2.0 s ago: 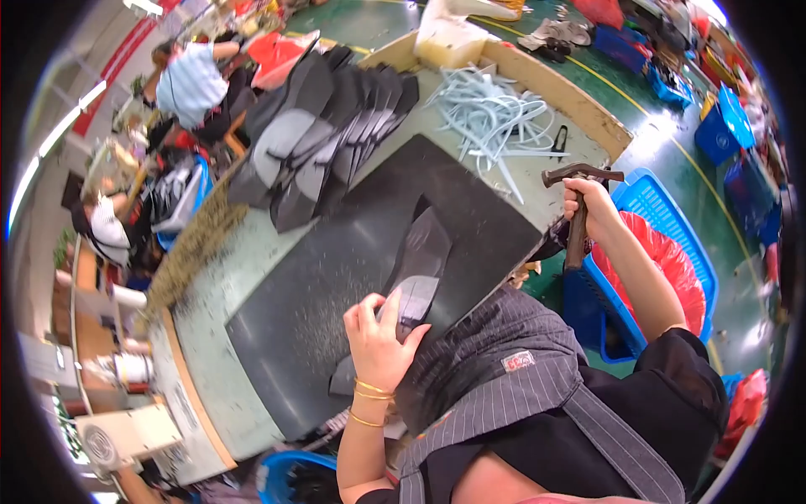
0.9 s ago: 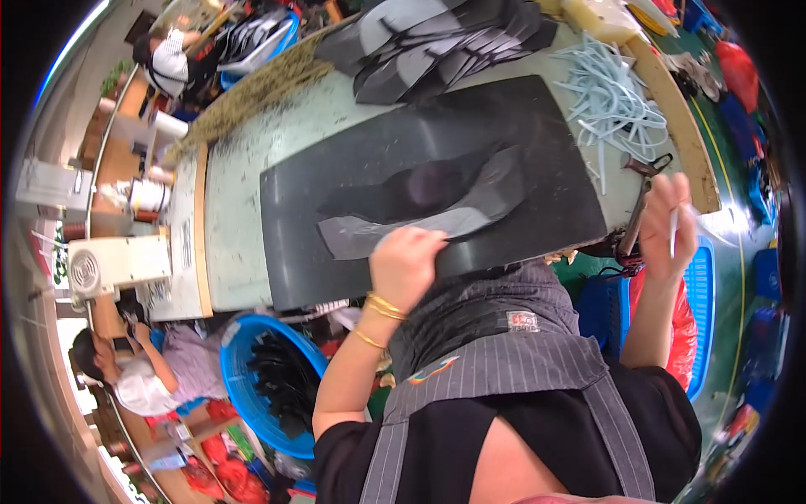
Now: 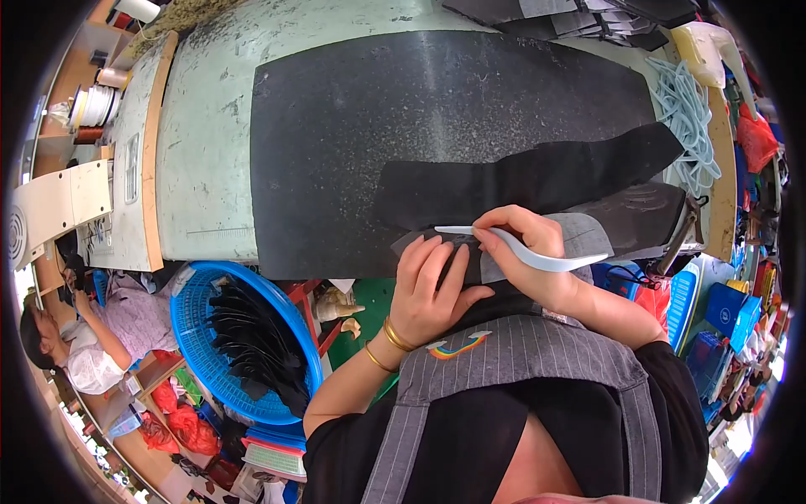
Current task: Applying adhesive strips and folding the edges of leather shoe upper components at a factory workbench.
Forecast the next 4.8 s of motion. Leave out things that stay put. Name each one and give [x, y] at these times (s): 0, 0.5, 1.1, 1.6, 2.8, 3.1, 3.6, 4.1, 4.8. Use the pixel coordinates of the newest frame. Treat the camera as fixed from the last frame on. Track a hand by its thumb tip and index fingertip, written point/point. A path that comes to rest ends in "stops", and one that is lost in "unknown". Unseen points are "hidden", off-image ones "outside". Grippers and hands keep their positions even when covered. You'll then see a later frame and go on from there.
black leather shoe upper: [529, 208] [517, 212] [518, 202] [514, 213] [527, 213] [531, 223] [530, 229] [527, 224] [531, 236]
light blue adhesive strip: [523, 252] [534, 219] [524, 214] [522, 219] hidden hidden hidden hidden hidden
left hand: [485, 292]/[463, 251] [508, 302]/[479, 231] [552, 298]/[542, 222] [565, 286]/[563, 222] [498, 214]/[499, 189] [505, 237]/[517, 215] [504, 250]/[510, 226] [501, 272]/[523, 252] [554, 264]/[575, 235]
right hand: [479, 234]/[479, 224] [551, 224]/[550, 211] [585, 209]/[588, 195] [596, 192]/[601, 184] [554, 227]/[554, 222] [571, 234]/[559, 203] [558, 269]/[554, 234] [559, 265]/[550, 246] [642, 212]/[652, 182]

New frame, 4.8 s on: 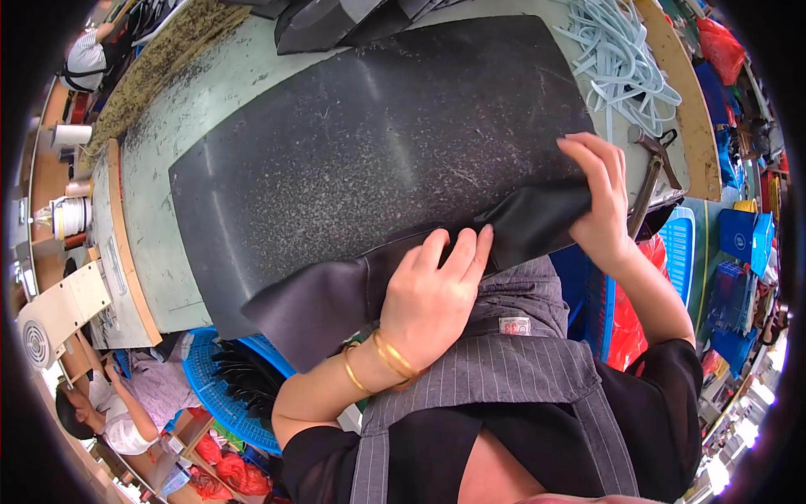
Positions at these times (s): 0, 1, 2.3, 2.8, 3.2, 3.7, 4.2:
black leather shoe upper: [422, 258] [419, 259] [454, 250] [443, 258] [426, 240] [404, 256] [425, 259]
left hand: [465, 278]/[479, 241] [472, 204]/[456, 212] [492, 262]/[500, 226] [522, 244]/[523, 198] [439, 309]/[442, 278] [334, 336]/[314, 333] [310, 275]/[284, 251]
right hand: [569, 185]/[564, 148] [516, 243]/[532, 215] [518, 180]/[531, 164] [532, 183]/[541, 156] [428, 343]/[411, 273] [387, 288]/[379, 270] [396, 303]/[382, 288]

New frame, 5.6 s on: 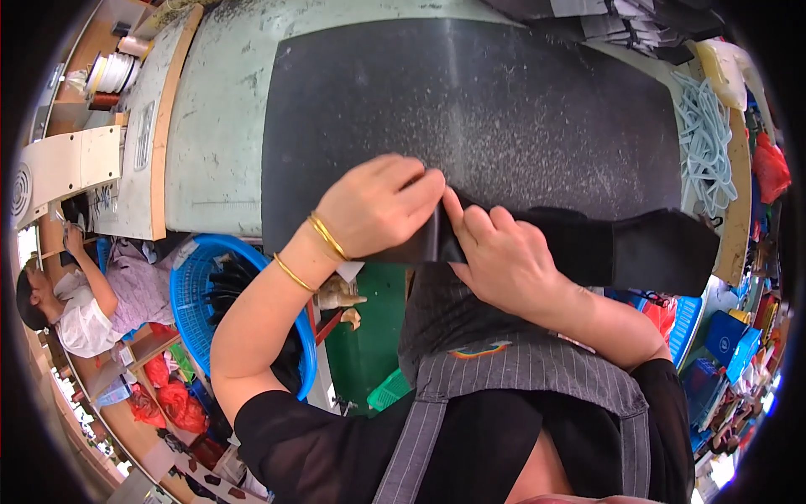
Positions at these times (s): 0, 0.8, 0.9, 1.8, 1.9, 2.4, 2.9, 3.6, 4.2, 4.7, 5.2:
black leather shoe upper: [542, 239] [545, 239] [545, 242] [538, 240] [537, 239] [541, 243] [400, 82] [298, 96] stops
black leather shoe upper: hidden hidden hidden hidden hidden hidden outside outside [557, 181] [593, 211] [555, 201]
light blue adhesive strip: hidden hidden hidden hidden hidden hidden hidden [672, 146] [675, 201] [711, 249] [619, 271]
left hand: [411, 211]/[438, 190] [532, 283]/[545, 260] [542, 282]/[556, 262] [527, 279]/[539, 263] [530, 279]/[540, 265] [535, 272]/[545, 265] [414, 146]/[411, 137] unknown
right hand: [452, 268]/[449, 192] [549, 295]/[548, 269] [573, 291]/[577, 263] [563, 270]/[565, 260] [564, 278]/[560, 265] [589, 293]/[590, 274] [686, 184]/[687, 186] [690, 159]/[689, 143] [708, 198]/[698, 174] [695, 326]/[666, 255] [578, 272]/[568, 254]

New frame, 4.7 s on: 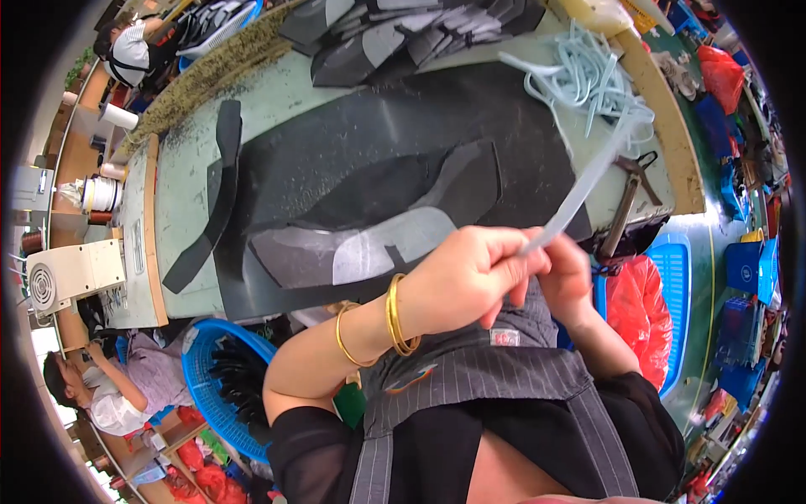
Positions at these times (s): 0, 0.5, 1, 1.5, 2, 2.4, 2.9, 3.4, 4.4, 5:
black leather shoe upper: [384, 224] [381, 227] [366, 238] [364, 241] [363, 233] [374, 222] [373, 228] [375, 223] [373, 230] [377, 236]
light blue adhesive strip: [579, 192] [447, 263] [396, 269] [394, 252] [389, 243] [393, 239] [397, 242] [394, 236] hidden hidden
left hand: [531, 264]/[539, 280] [354, 303]/[352, 276] [376, 316]/[367, 291] [392, 317]/[362, 280] [391, 286]/[394, 262] [442, 304]/[406, 240] [468, 295]/[437, 220] [449, 265]/[430, 216] [374, 262]/[377, 244] [392, 287]/[395, 266]
right hand: [576, 285]/[522, 225] [404, 277]/[389, 265] [365, 276]/[361, 270] [398, 254]/[386, 246] [413, 240]/[405, 229] [446, 216]/[441, 207] [464, 198]/[467, 187] [471, 176]/[491, 155] [434, 249]/[408, 225] [440, 263]/[415, 252]

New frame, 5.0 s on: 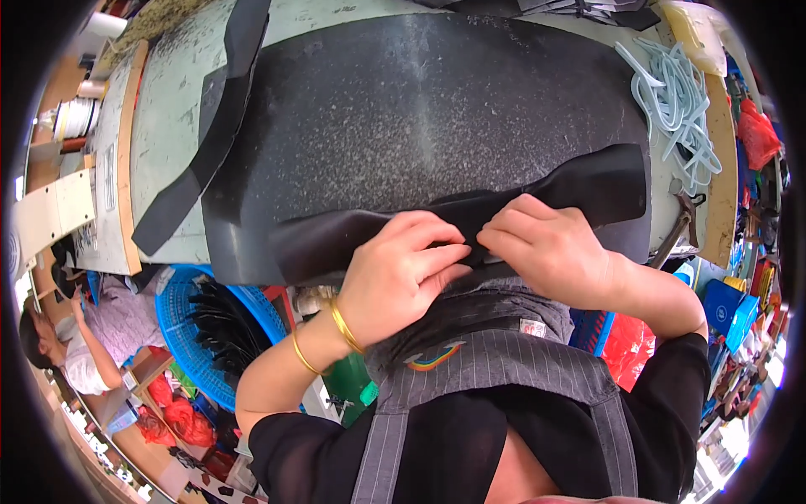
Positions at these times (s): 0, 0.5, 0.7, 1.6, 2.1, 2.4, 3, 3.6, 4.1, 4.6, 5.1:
black leather shoe upper: [469, 224] [458, 227] [464, 221] [465, 228] [467, 227] [469, 229] [485, 237] [480, 216] [470, 228] [475, 245] [477, 244]
left hand: [450, 278]/[461, 254] [450, 278]/[463, 259] [451, 275]/[463, 256] [539, 239]/[537, 210] [538, 182]/[521, 183] [546, 228]/[562, 196] [566, 244]/[574, 193] [423, 304]/[434, 263] [334, 244]/[334, 209] [329, 231]/[335, 208] [326, 236]/[337, 206]
right hand: [509, 258]/[487, 240] [504, 251]/[497, 245] [507, 260]/[496, 251] [587, 206]/[578, 173] [564, 227]/[571, 202] [575, 208]/[570, 187] [590, 165]/[602, 155] [444, 320]/[443, 245] [430, 275]/[411, 245] [410, 266]/[378, 228] [393, 272]/[368, 222]

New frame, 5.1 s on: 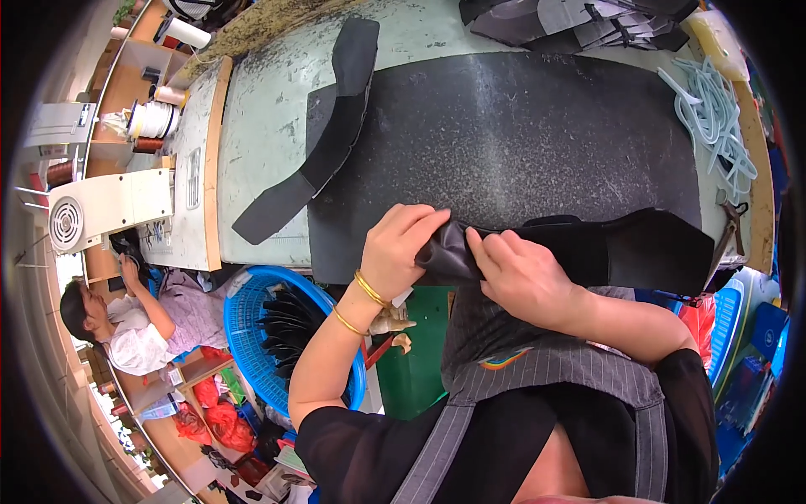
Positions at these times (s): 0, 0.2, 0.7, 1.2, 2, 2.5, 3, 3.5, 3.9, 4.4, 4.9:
black leather shoe upper: [560, 249] [559, 251] [548, 249] [556, 248] [270, 147] [265, 182] stops
black leather shoe upper: hidden hidden hidden hidden outside outside [523, 88] [524, 223] [547, 224] [542, 225] [531, 233]
light blue adhesive strip: hidden hidden hidden hidden hidden [629, 151] [652, 139] [621, 237] [510, 267] [511, 255] [533, 244]
left hand: [428, 245]/[442, 216] [430, 249]/[439, 220] [418, 243]/[429, 224] [493, 312]/[501, 264] [284, 183]/[271, 159] outside [478, 114]/[497, 85] [558, 289]/[564, 256] [485, 307]/[481, 272] [492, 308]/[470, 271] [518, 318]/[482, 259]
right hand: [486, 278]/[469, 231] [482, 285]/[461, 231] [478, 292]/[451, 229] [536, 291]/[523, 267] [674, 133]/[680, 121] [658, 160]/[661, 146] [687, 169]/[687, 155] [620, 236]/[608, 221] [506, 272]/[499, 260] [510, 260]/[501, 248] [545, 250]/[547, 242]

